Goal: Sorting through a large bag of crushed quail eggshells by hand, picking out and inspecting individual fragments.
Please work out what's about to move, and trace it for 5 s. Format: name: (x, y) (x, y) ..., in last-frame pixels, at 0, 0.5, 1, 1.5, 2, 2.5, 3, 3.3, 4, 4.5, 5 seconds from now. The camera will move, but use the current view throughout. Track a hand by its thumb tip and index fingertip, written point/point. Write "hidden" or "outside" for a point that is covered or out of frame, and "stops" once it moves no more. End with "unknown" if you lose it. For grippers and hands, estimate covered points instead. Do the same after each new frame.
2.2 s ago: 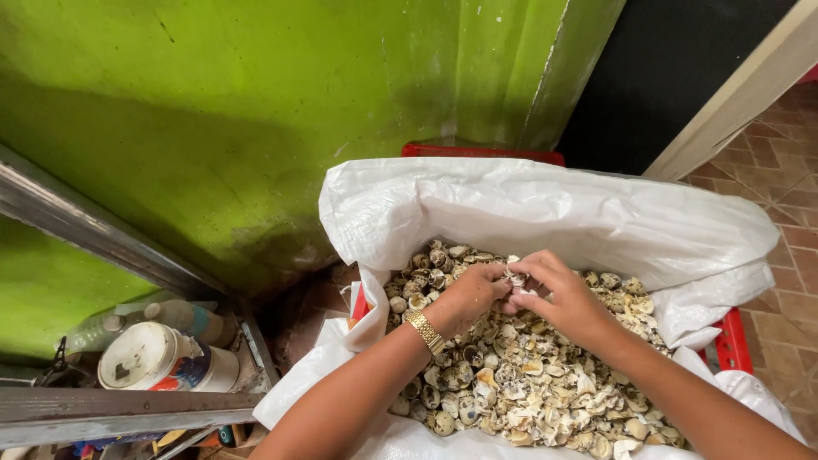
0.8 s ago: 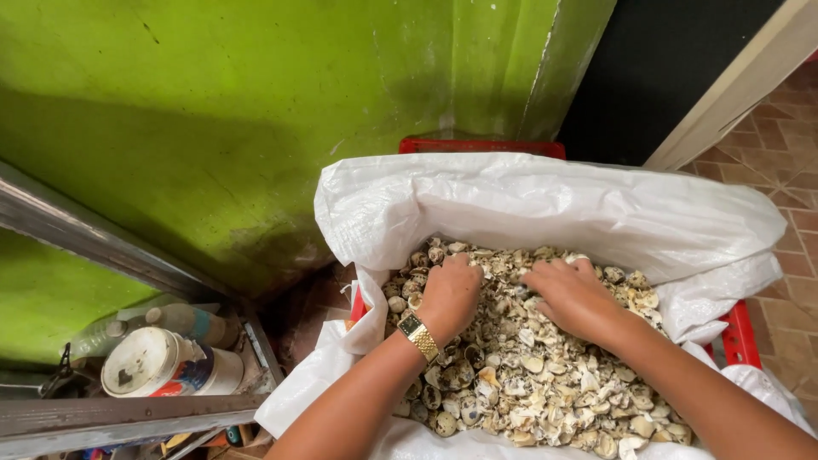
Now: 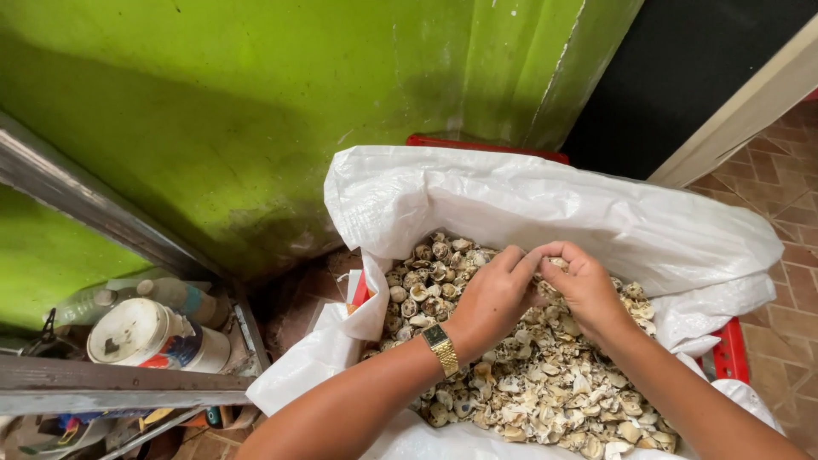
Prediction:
handful of crushed quail eggshells: (552, 267) (532, 266) (533, 266) (526, 275) (525, 287) (533, 267) (528, 276) (531, 278) (529, 271) (537, 266) (538, 279)
left hand: (543, 301)/(541, 259) (519, 286)/(510, 277) (516, 264)/(521, 275) (525, 264)/(523, 284) (525, 282)/(517, 280) (521, 255)/(515, 278) (527, 262)/(527, 270) (517, 268)/(519, 273) (504, 264)/(523, 261) (502, 255)/(517, 262) (519, 259)/(525, 275)
right hand: (543, 265)/(539, 251) (543, 270)/(529, 262) (525, 277)/(527, 251) (529, 277)/(532, 282) (535, 281)/(512, 277) (544, 266)/(530, 270) (544, 266)/(532, 259) (551, 256)/(536, 267) (559, 258)/(547, 256) (547, 274)/(536, 259) (555, 249)/(547, 288)

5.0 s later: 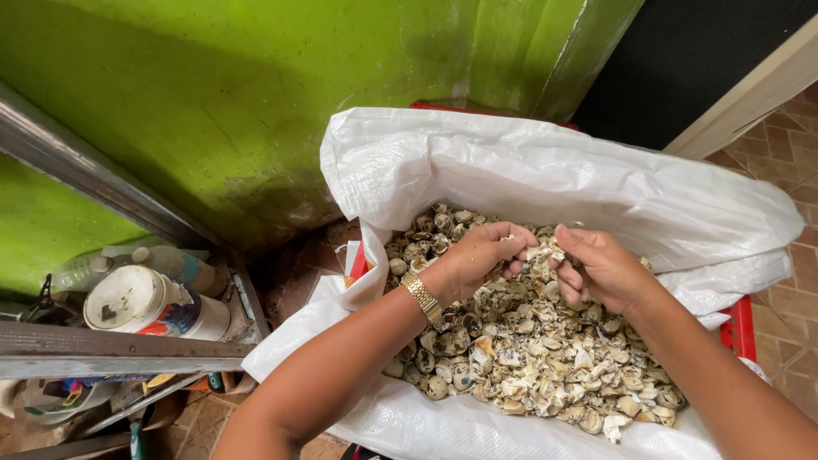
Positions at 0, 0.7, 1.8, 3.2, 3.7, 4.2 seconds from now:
handful of crushed quail eggshells: (544, 253) (530, 242) (549, 237) hidden hidden hidden
left hand: (526, 232)/(531, 249) (499, 212)/(518, 226) (521, 242)/(532, 243) (493, 247)/(494, 245) (527, 243)/(526, 242) (542, 248)/(542, 239)
right hand: (564, 222)/(554, 263) (556, 253)/(537, 248) (554, 240)/(553, 251) (516, 316)/(505, 300) (523, 262)/(520, 236) (535, 244)/(533, 240)

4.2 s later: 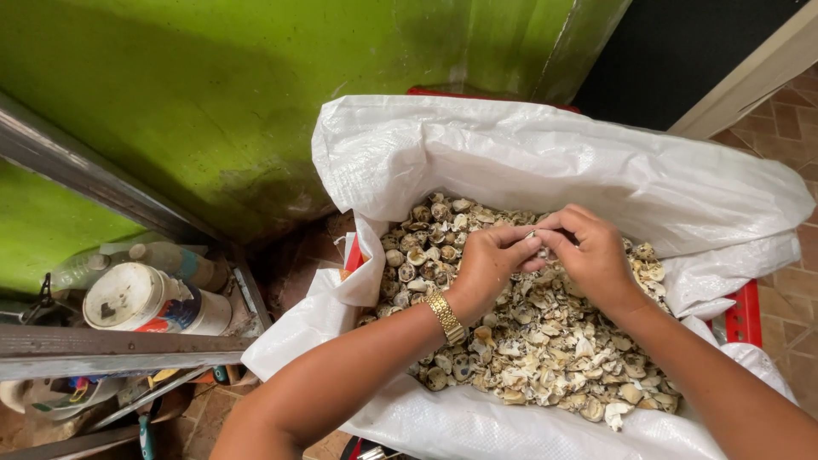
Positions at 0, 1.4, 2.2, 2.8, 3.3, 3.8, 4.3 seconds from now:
speckled quail eggshell pieces: (538, 243) (538, 233) (535, 226) (541, 237) (543, 237) (544, 243) (541, 245)
left hand: (541, 237)/(541, 228) (534, 230)/(551, 255) (537, 227)/(542, 235) (533, 218)/(540, 259) (541, 236)/(544, 242) (541, 232)/(544, 259) (535, 231)/(531, 257)
right hand: (534, 233)/(532, 229) (544, 225)/(539, 235) (543, 231)/(541, 230) (545, 233)/(544, 239) (549, 230)/(546, 221) (548, 231)/(556, 260) (569, 216)/(538, 219)

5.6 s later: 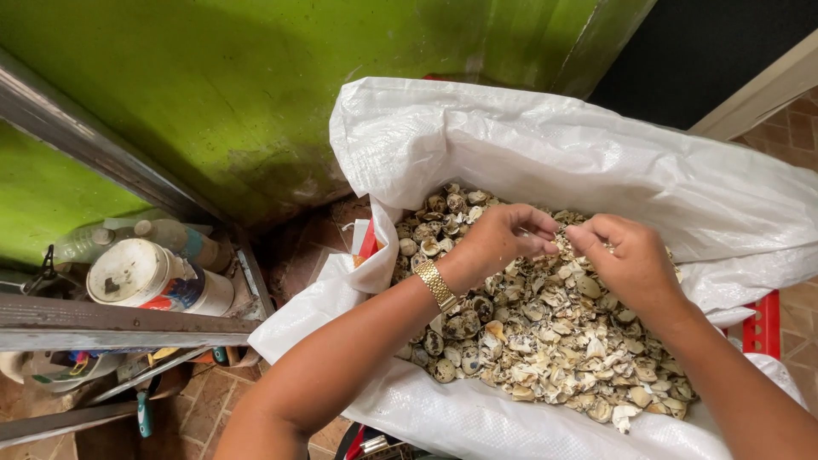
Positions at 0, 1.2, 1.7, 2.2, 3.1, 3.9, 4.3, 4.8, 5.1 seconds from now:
clump of pale quail eggshell fragments: hidden (551, 236) (558, 223) (525, 242) hidden hidden hidden hidden hidden
left hand: (550, 244)/(555, 237) (542, 249)/(541, 221) (545, 235)/(533, 233) (533, 227)/(521, 242) (535, 223)/(537, 227) (538, 230)/(538, 235) (542, 231)/(546, 238) (532, 224)/(537, 222) (546, 227)/(544, 222)
right hand: (571, 234)/(573, 254) (551, 244)/(547, 228) (570, 233)/(568, 226) (516, 281)/(510, 279) (552, 238)/(548, 232) (552, 237)/(543, 221) (548, 233)/(547, 228) (546, 237)/(542, 227) (557, 232)/(550, 235)

